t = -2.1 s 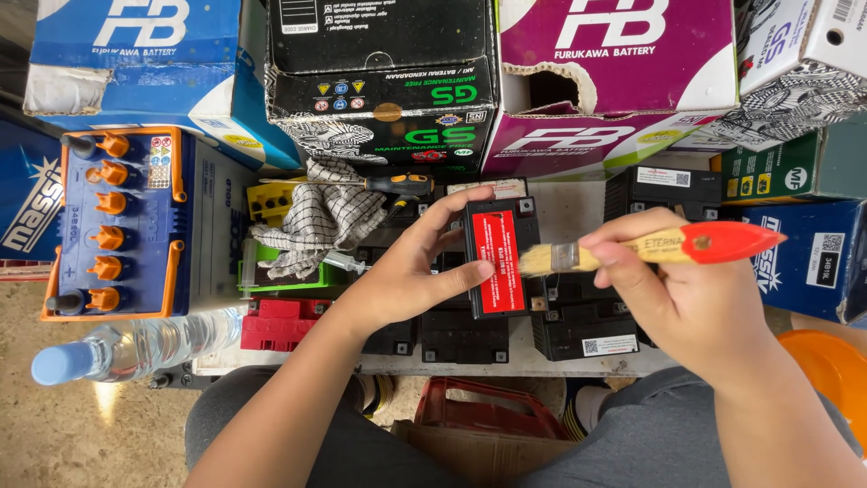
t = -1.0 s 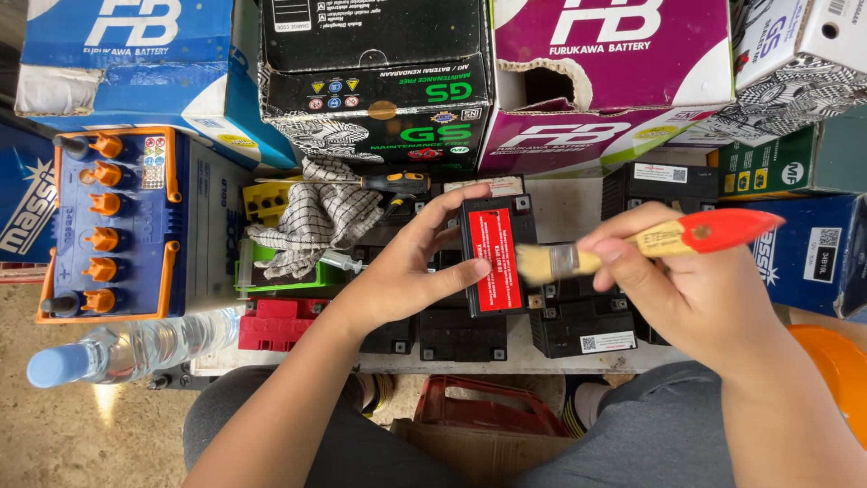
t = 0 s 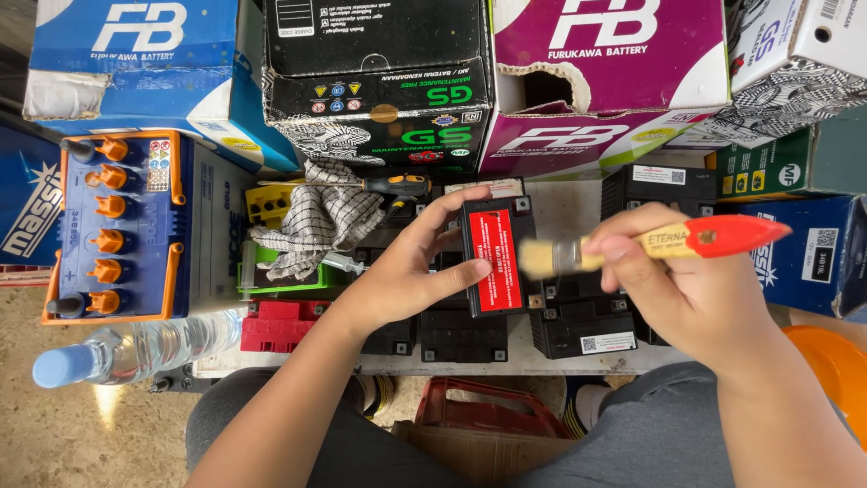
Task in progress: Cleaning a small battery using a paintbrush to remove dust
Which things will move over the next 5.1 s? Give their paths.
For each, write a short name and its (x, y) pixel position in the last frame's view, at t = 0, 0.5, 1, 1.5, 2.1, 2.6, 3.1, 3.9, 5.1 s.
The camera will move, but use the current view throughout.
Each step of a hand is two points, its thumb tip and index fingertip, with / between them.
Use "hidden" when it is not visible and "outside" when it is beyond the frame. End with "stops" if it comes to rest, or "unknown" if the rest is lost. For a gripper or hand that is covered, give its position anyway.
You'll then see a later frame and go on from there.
wooden paintbrush with red-tipped handle: (653, 244) (634, 252) (605, 269) (604, 254) (581, 269) (600, 247) (611, 216) (628, 203) (620, 216)
left hand: (486, 265)/(490, 195) (487, 265)/(490, 194) (488, 265)/(491, 194) (470, 244)/(487, 192) (466, 235)/(486, 190) stops
right hand: (616, 246)/(594, 249) (589, 260)/(573, 259) (574, 272)/(558, 300) (573, 258)/(552, 270) (552, 280)/(531, 287) (568, 253)/(547, 264) (581, 216)/(557, 216) (598, 197)/(572, 206) (597, 210)/(572, 234)

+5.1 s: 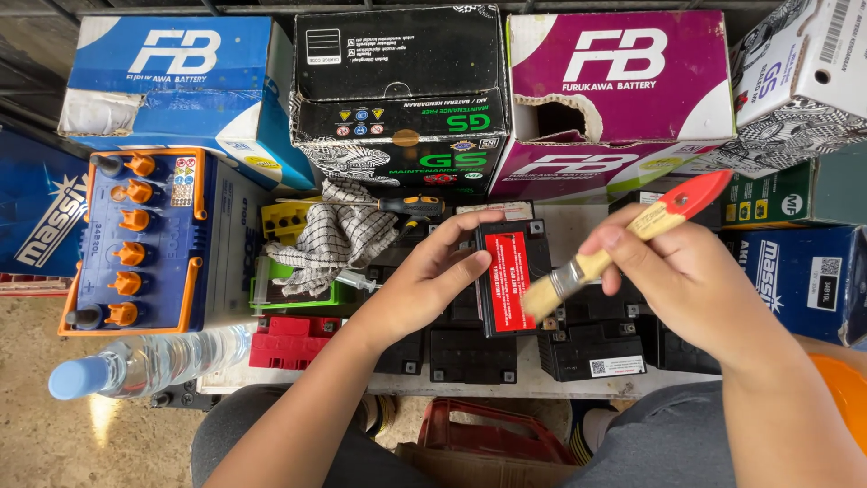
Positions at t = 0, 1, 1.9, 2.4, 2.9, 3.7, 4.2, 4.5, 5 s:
wooden paintbrush with red-tipped handle: (629, 240) (615, 251) (616, 289) (639, 300) (645, 289) (681, 246) (664, 243) (635, 272) (621, 280)
left hand: (485, 256)/(502, 217) (499, 272)/(506, 217) (495, 263)/(504, 212) (495, 261)/(499, 204) (502, 273)/(509, 214) (500, 262)/(508, 209) (498, 268)/(494, 202) (507, 270)/(485, 209) (503, 278)/(493, 216)
right hand: (607, 234)/(581, 256) (598, 241)/(571, 270) (624, 274)/(592, 276) (654, 288)/(615, 284) (640, 276)/(608, 272) (688, 234)/(665, 238) (649, 236)/(632, 235) (638, 257)/(611, 263) (627, 270)/(607, 272)

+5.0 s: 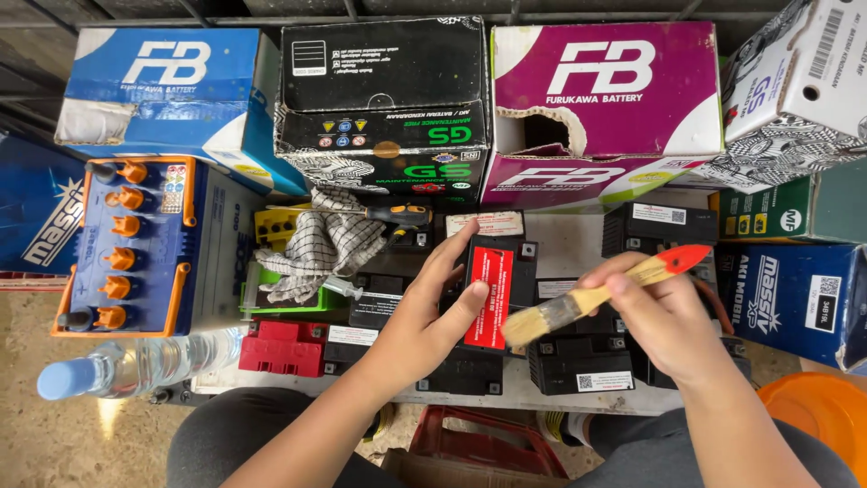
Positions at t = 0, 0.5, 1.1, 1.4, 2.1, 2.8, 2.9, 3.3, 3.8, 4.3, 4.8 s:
wooden paintbrush with red-tipped handle: (607, 291) (629, 294) (631, 287) (642, 264) (635, 261) (616, 265) (644, 235) (604, 293) (602, 301) (642, 285) (655, 288)
left hand: (480, 287)/(475, 224) (484, 291)/(484, 225) (484, 290)/(491, 227) (486, 288)/(496, 227) (487, 286)/(498, 229) stops
right hand: (613, 282)/(593, 282) (629, 285)/(610, 285) (626, 283)/(605, 282) (629, 255)/(607, 260) (600, 270)/(585, 270) (582, 276)/(565, 271) (603, 253)/(589, 238) (565, 307)/(547, 301) (559, 313)/(540, 308) (595, 305)/(575, 286) (608, 296)/(593, 287)

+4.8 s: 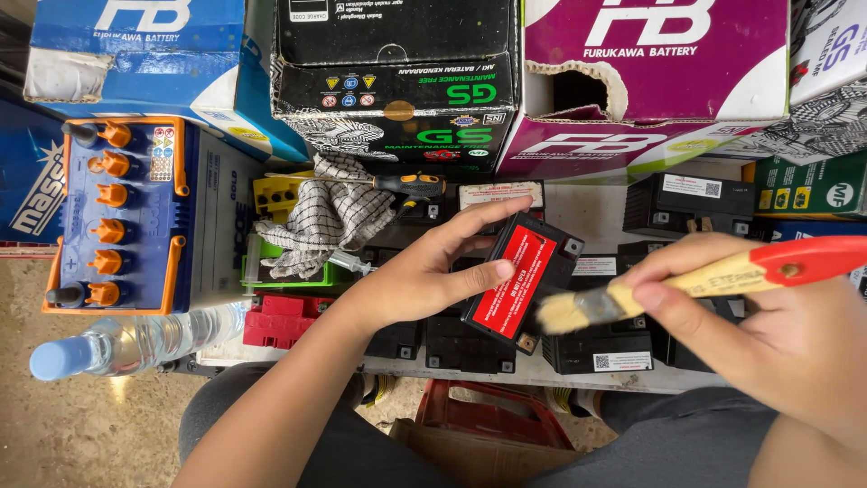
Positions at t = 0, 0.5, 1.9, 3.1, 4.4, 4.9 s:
wooden paintbrush with red-tipped handle: (704, 283) (745, 246) (653, 345) (661, 255) (654, 247) (683, 229)
right hand: (649, 291)/(630, 279) (681, 246)/(667, 234) (591, 357)/(570, 339) (619, 268)/(596, 253) (612, 260)/(595, 246) (639, 231)/(630, 215)

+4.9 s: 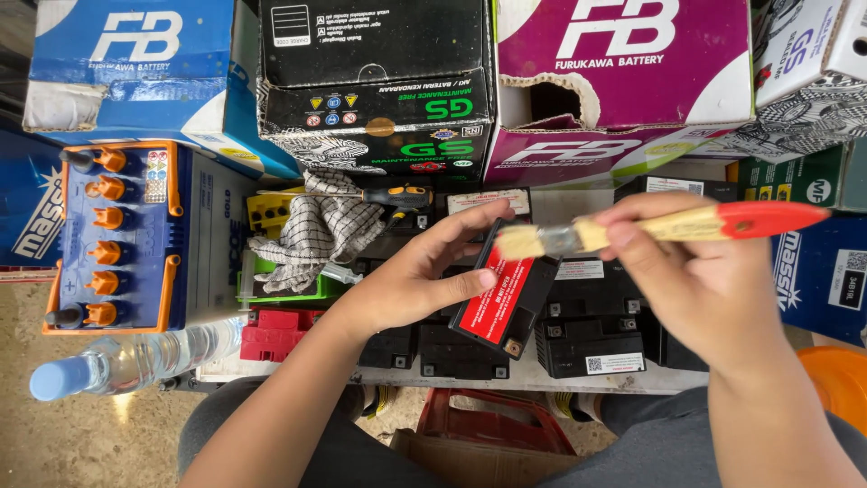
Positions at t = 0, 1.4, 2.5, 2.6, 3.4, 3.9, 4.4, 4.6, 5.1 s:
wooden paintbrush with red-tipped handle: (657, 229) (624, 243) (616, 259) (606, 270) (625, 257) (687, 227) (660, 235) (678, 245) (667, 230)
left hand: (489, 277)/(506, 209) (490, 280)/(505, 207) (475, 264)/(500, 213) stops
right hand: (616, 233)/(607, 218) (581, 242)/(572, 232) (572, 264)/(560, 255) (562, 279)/(548, 270) (586, 270)/(571, 262) (650, 225)/(634, 227) (623, 250)/(614, 248) (636, 257)/(622, 257) (634, 240)/(628, 240)

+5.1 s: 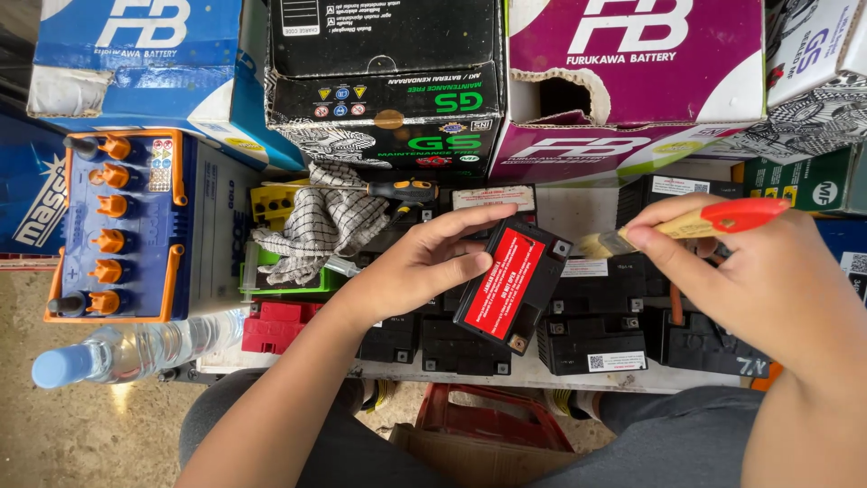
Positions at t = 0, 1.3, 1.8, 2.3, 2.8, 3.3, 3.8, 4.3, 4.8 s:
wooden paintbrush with red-tipped handle: (677, 229) (662, 225) (621, 237) (648, 258) (670, 245) (667, 222) (674, 211) (704, 196) (651, 218)
left hand: (486, 260)/(512, 213) (486, 259)/(510, 212) (486, 259)/(510, 211) (487, 259)/(510, 211) (488, 260)/(511, 211) (481, 260)/(506, 209) (453, 281)/(450, 219) (522, 340)/(494, 242) (480, 350)/(496, 217)
right hand: (644, 238)/(638, 238) (618, 233)/(608, 224) (589, 247)/(576, 241) (602, 281)/(587, 269) (628, 254)/(614, 237) (634, 212)/(630, 214) (648, 198)/(648, 197) (673, 179)/(662, 184) (619, 232)/(604, 220)

